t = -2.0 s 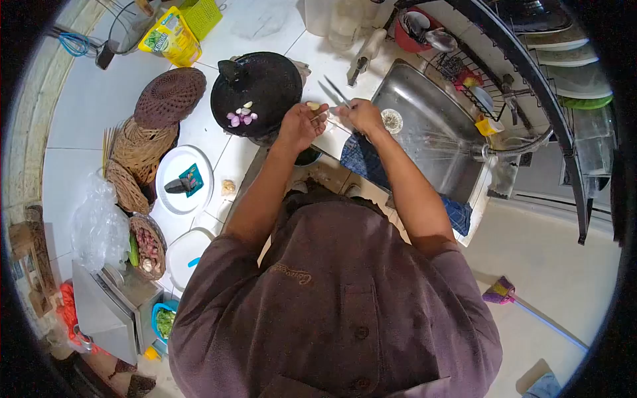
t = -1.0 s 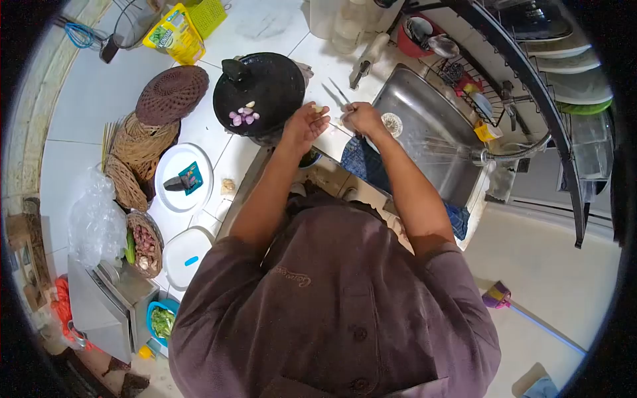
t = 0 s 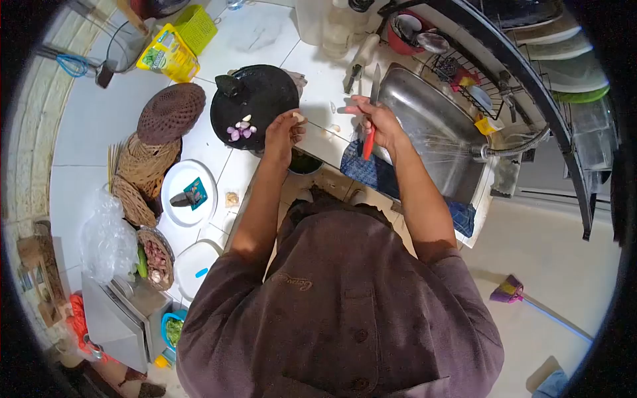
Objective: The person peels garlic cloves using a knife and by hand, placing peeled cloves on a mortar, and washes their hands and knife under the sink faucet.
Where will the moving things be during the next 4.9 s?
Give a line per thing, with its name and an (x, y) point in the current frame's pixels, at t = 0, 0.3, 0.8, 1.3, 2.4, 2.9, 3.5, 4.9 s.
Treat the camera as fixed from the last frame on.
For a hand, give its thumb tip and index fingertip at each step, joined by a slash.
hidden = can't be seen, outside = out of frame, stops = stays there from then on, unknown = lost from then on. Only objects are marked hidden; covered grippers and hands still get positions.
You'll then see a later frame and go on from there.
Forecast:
red-handled knife: (372, 111) (397, 141) (438, 161) (459, 171) (441, 161) (416, 165) (408, 156) (384, 126)
garlic clove: (299, 116) (327, 117) hidden hidden hidden (301, 115) (251, 118) (251, 118)
garlic clove: (335, 128) (335, 128) (335, 128) (335, 128) (335, 128) hidden hidden (377, 125)
left hand: (294, 118)/(297, 113) (323, 116)/(328, 110) (428, 133)/(429, 135) (451, 143)/(451, 142) (441, 143)/(441, 138) (307, 117)/(304, 111) (336, 126)/(332, 122) (380, 126)/(376, 121)
right hand: (361, 103)/(354, 100) (392, 128)/(383, 126) (440, 146)/(435, 146) (457, 164)/(452, 159) (437, 159)/(437, 140) (412, 162)/(413, 151) (409, 165)/(409, 152) (388, 136)/(388, 120)

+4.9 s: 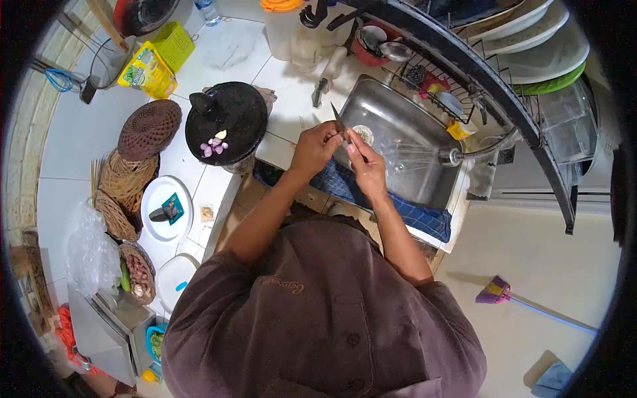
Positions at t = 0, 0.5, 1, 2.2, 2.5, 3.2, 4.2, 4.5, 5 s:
red-handled knife: (346, 137) (347, 142) (329, 145) (322, 142) (328, 149) (312, 148) (298, 145) (304, 142) (311, 154)
garlic clove: (339, 137) (337, 128) (322, 127) (317, 136) (317, 131) (295, 137) (295, 142) (299, 140) (302, 143)
left hand: (342, 138)/(338, 133) (333, 131)/(335, 126) (320, 132)/(318, 127) (315, 139)/(313, 136) (312, 136)/(314, 130) (289, 136)/(295, 135) (291, 140)/(294, 140) (295, 138)/(297, 137) (297, 138)/(301, 138)
right hand: (350, 147)/(350, 131) (350, 138)/(339, 129) (329, 143)/(325, 132) (325, 148)/(320, 139) (331, 144)/(324, 134) (310, 145)/(309, 133) (301, 153)/(299, 141) (304, 147)/(303, 137) (314, 147)/(305, 145)

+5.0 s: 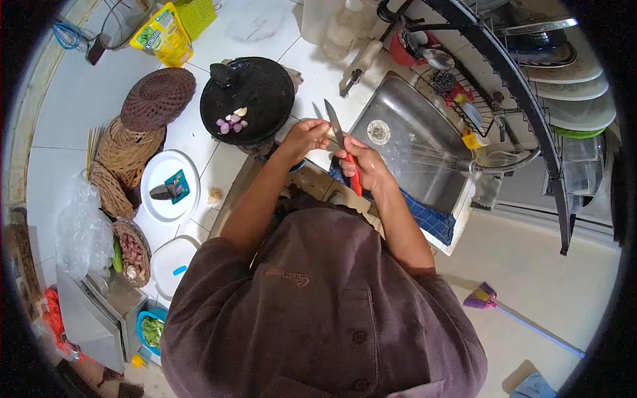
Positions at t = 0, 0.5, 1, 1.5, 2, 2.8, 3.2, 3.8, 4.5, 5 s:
red-handled knife: (342, 145) (345, 142) (339, 142) (334, 124) (353, 119) (429, 165) (443, 183) (425, 173) (428, 163) (438, 177)
garlic clove: (330, 132) (329, 132) (313, 128) (298, 132) (302, 137) hidden hidden hidden hidden hidden
left hand: (327, 127)/(329, 127) (326, 138)/(329, 131) (308, 125)/(314, 121) (292, 132)/(299, 128) (297, 135)/(303, 132) (423, 155)/(425, 157) (446, 174)/(446, 175) (445, 153)/(438, 155) (443, 149)/(440, 151) (432, 141)/(433, 136)
right hand: (347, 139)/(335, 135) (347, 136)/(340, 132) (339, 134)/(332, 130) (333, 127)/(335, 130) (343, 124)/(339, 123) (429, 155)/(425, 153) (441, 173)/(439, 170) (427, 160)/(425, 158) (429, 160)/(426, 157) (439, 184)/(438, 173)

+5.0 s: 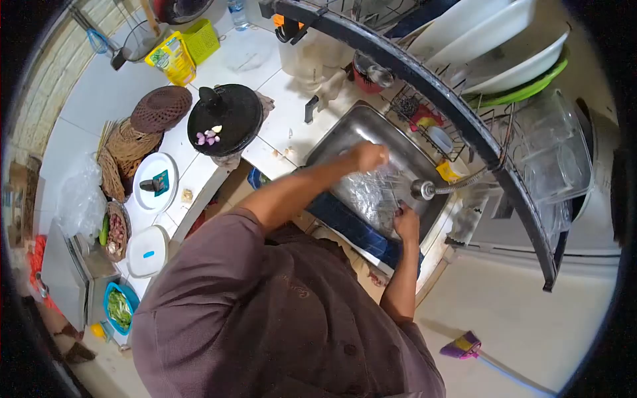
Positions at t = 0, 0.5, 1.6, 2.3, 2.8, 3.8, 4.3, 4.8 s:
red-handled knife: (398, 205) (377, 201) (359, 198) (365, 207) (376, 225) hidden hidden hidden
garlic clove: hidden hidden (220, 127) (233, 125) stops
left hand: (384, 163)/(387, 159) (359, 167)/(355, 163) (218, 133)/(215, 126) (274, 220)/(289, 192) (163, 188)/(173, 168) (43, 318)/(38, 306) unknown
right hand: (398, 212)/(399, 201) (377, 201)/(379, 199) (357, 204)/(361, 201) (366, 215)/(370, 207) (353, 220)/(354, 208) unknown

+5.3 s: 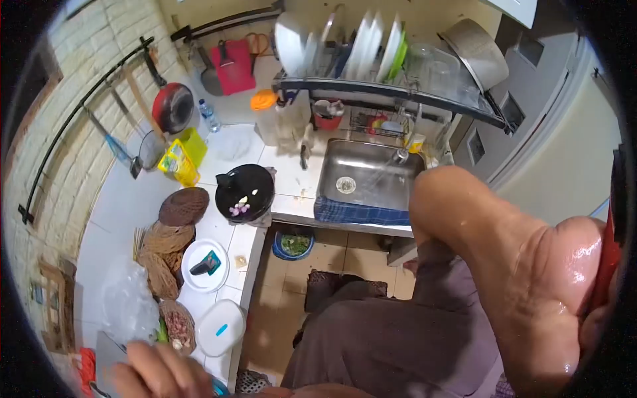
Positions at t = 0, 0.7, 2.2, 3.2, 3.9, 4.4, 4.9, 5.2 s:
left hand: (150, 394)/(162, 390) (131, 379)/(140, 374) unknown

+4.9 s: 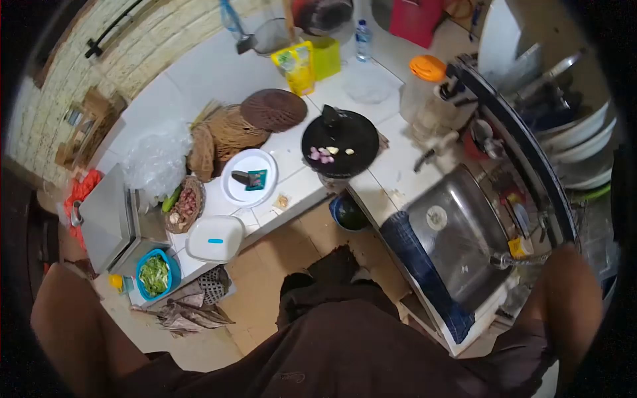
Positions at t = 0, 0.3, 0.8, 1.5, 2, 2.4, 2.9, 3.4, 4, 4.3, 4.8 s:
red-handled knife: hidden (554, 322) (345, 220) (327, 234) (307, 240) (300, 230) (240, 211) (264, 216) (257, 221) (259, 223) (268, 227)
white garlic bulb: (174, 218) (174, 218) (174, 218) (174, 218) (173, 213) (174, 208) (239, 227) (256, 240) (255, 252) stops

